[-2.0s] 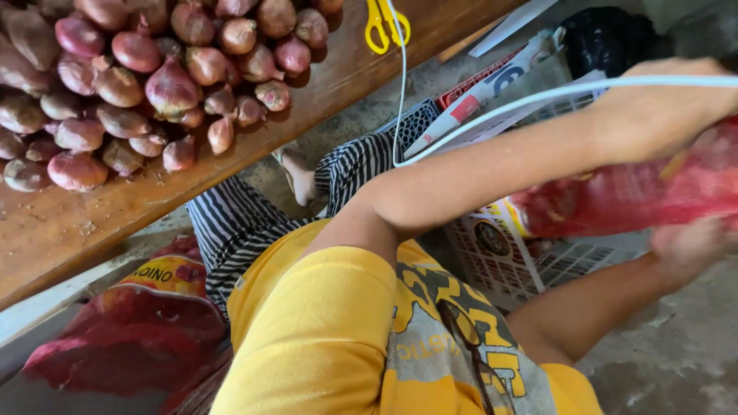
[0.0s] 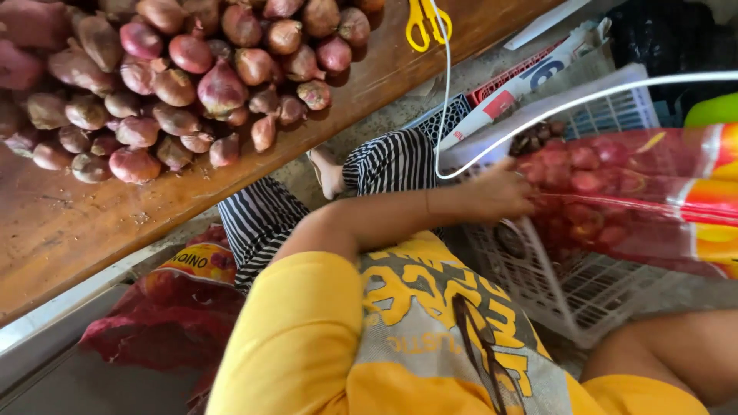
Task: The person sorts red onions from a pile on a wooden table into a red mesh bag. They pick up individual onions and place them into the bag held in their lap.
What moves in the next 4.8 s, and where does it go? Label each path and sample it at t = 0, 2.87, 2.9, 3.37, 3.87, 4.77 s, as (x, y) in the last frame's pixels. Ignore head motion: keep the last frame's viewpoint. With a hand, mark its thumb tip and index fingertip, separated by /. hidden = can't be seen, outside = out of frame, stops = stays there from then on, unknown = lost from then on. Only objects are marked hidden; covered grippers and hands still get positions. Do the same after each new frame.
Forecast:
red mesh bag: (646, 196) (486, 157) (487, 157) (432, 146) (397, 151) (229, 223)
left hand: (530, 225)/(531, 211) (373, 236)/(361, 231) (369, 234)/(358, 230) (303, 240)/(318, 222) (194, 300)/(209, 283) (266, 299)/(295, 291)

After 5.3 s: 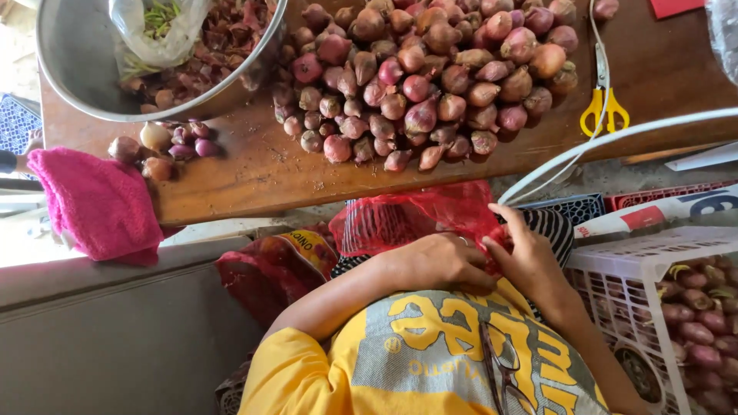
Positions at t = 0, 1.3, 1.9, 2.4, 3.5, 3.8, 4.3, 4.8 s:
red mesh bag: (427, 221) (465, 219) (457, 219) (477, 219) (470, 215) (480, 215) (466, 207) (449, 217)
left hand: (489, 286)/(494, 287) (428, 224)/(443, 206) (435, 232)/(428, 208) (440, 228)/(433, 221) (428, 210)/(418, 187) (434, 229)/(428, 198) (439, 248)/(447, 210) (447, 239)/(448, 200)
right hand: (485, 240)/(494, 204) (506, 231)/(521, 222) (471, 228)/(463, 251) (531, 213)/(520, 208) (505, 224)/(515, 196) (538, 224)/(552, 220) (462, 224)/(488, 204) (466, 190)/(465, 172)

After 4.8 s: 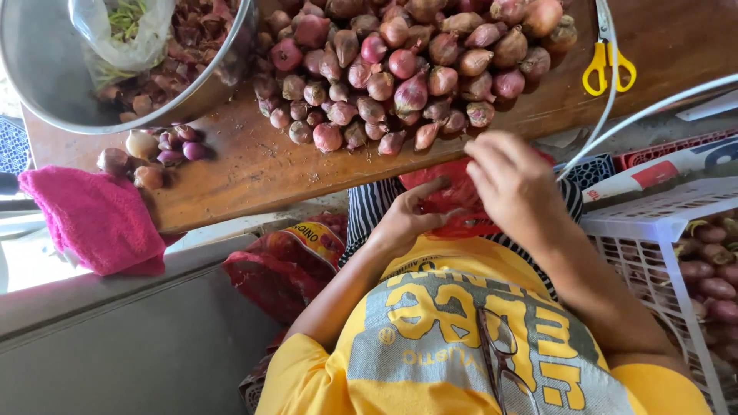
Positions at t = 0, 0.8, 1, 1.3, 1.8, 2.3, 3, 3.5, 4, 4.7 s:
red mesh bag: (452, 198) (460, 203) (467, 182) (479, 185) (463, 202) (470, 191) (486, 187) (489, 184) (489, 189) (480, 193)
small round brownish onion: (480, 113) (459, 130) hidden hidden hidden hidden hidden hidden hidden hidden
left hand: (452, 221)/(450, 180) (442, 224)/(428, 173) (443, 221)/(427, 172) (446, 220)/(430, 170) (437, 220)/(421, 178) (432, 209)/(422, 176) (429, 209)/(436, 175) (468, 200)/(460, 186) (453, 171)/(458, 181) (452, 193)/(455, 169)
right hand: (467, 169)/(464, 150) (442, 135)/(460, 119) (457, 200)/(456, 195) (472, 203)/(470, 192) (426, 145)/(436, 131) (455, 211)/(458, 205) (480, 194)/(496, 180) (499, 201)/(507, 186) (513, 221)/(515, 204) (465, 195)/(464, 176)

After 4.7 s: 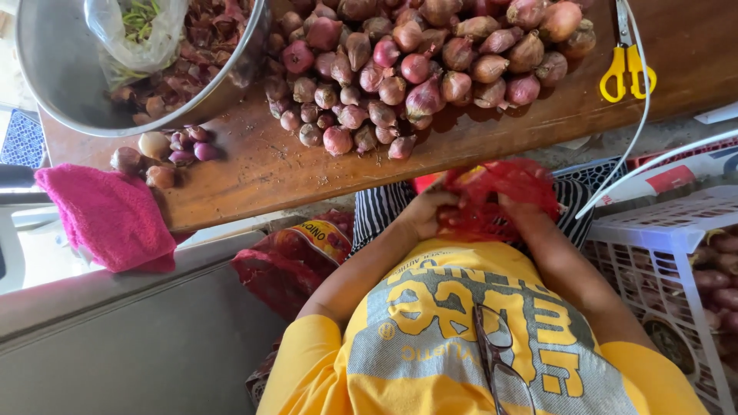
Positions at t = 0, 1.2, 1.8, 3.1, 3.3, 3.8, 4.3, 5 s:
red mesh bag: (487, 198) (476, 202) (492, 193) (484, 194) (484, 194) (481, 199) (475, 199) (470, 201)
left hand: (458, 198)/(463, 174) (445, 190)/(439, 171) (446, 171)/(451, 174) (436, 171)/(450, 172) (441, 184)/(444, 174) (458, 193)/(456, 186) (436, 213)/(457, 188) (465, 189)/(465, 185)
right hand: (472, 200)/(471, 180) (529, 199)/(520, 213) (505, 192)/(503, 189) (520, 170)/(508, 173) (534, 169)/(519, 171) (512, 180)/(501, 185) (473, 185)/(496, 161) (494, 182)/(516, 150)

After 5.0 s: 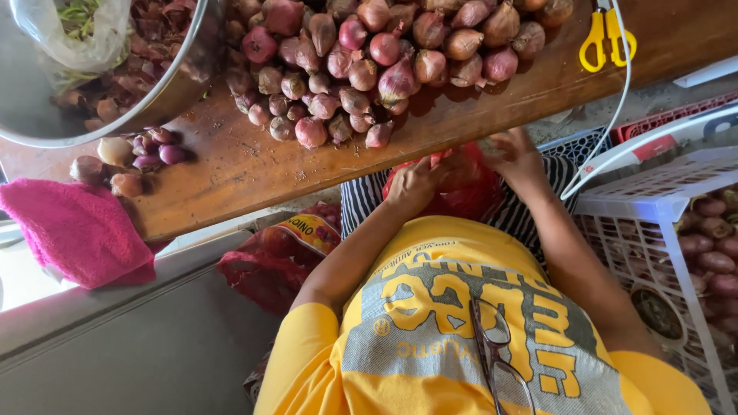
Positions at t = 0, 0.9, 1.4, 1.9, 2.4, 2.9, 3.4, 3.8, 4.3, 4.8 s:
red mesh bag: (455, 184) (446, 181) (455, 187) (444, 173) (439, 188) (440, 183) (468, 185) (464, 181) (478, 184) (479, 183)
small pink onion: hidden hidden hidden hidden hidden hidden hidden hidden outside (573, 7)
large orange-brown onion: outside outside outside outside outside outside outside outside outside (541, 7)
left hand: (449, 172)/(449, 169) (402, 163)/(395, 155) (455, 177)/(446, 143) (423, 135)/(407, 110) (433, 158)/(414, 145) (412, 163)/(406, 164) (424, 154)/(421, 151) (416, 154)/(416, 152) (426, 153)/(429, 155) (429, 149)/(439, 150)
right hand: (478, 164)/(499, 128) (489, 172)/(488, 141) (469, 146)/(469, 126) (461, 177)/(461, 178) (476, 163)/(472, 152) (447, 183)/(449, 166) outside outside outside (539, 11)/outside

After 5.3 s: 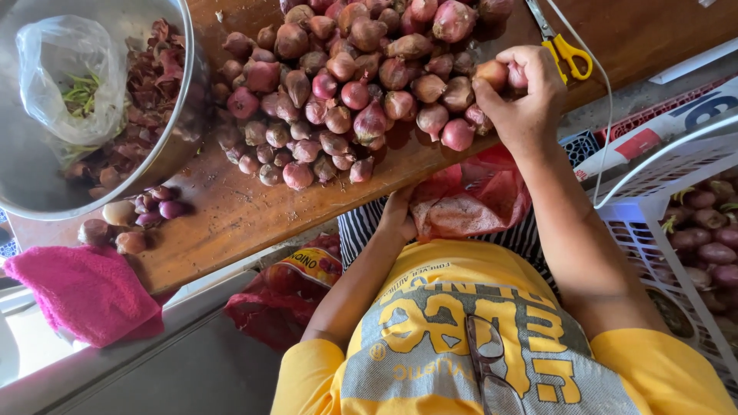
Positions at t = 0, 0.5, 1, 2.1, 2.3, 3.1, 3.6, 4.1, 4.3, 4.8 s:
red mesh bag: (467, 202) (463, 211) (452, 219) (452, 221) (451, 222) (456, 218) (452, 218) (452, 219) (453, 221) (446, 225)
small pink onion: (517, 76) (515, 98) hidden hidden hidden hidden hidden hidden hidden hidden
large orange-brown onion: (490, 75) (487, 93) (460, 158) hidden hidden hidden hidden hidden hidden hidden
round purple-red onion: (458, 135) (450, 170) hidden hidden hidden hidden hidden hidden hidden hidden
pointed pink-brown onion: (432, 120) (432, 120) (432, 120) (432, 120) (413, 135) (444, 187) hidden hidden hidden hidden
round reddish-brown onion: (399, 105) (399, 105) (399, 105) (399, 105) (399, 105) (399, 105) (399, 105) (404, 121) (397, 132) (403, 142)
left hand: (422, 176)/(430, 173) (410, 188)/(423, 185) (418, 185)/(428, 180) (424, 197)/(430, 189) (425, 197)/(426, 190) (427, 197)/(430, 184) (426, 196)/(429, 183) (426, 199)/(431, 185) (424, 199)/(430, 190) (420, 202)/(424, 186)
right hand: (487, 77)/(499, 63) (483, 94)/(499, 85) (452, 165)/(462, 148) (429, 161)/(449, 126) (401, 147)/(427, 116) (439, 202)/(447, 183) (432, 158)/(436, 141) (405, 121)/(412, 105) (406, 125)/(408, 113) (392, 146)/(405, 126)

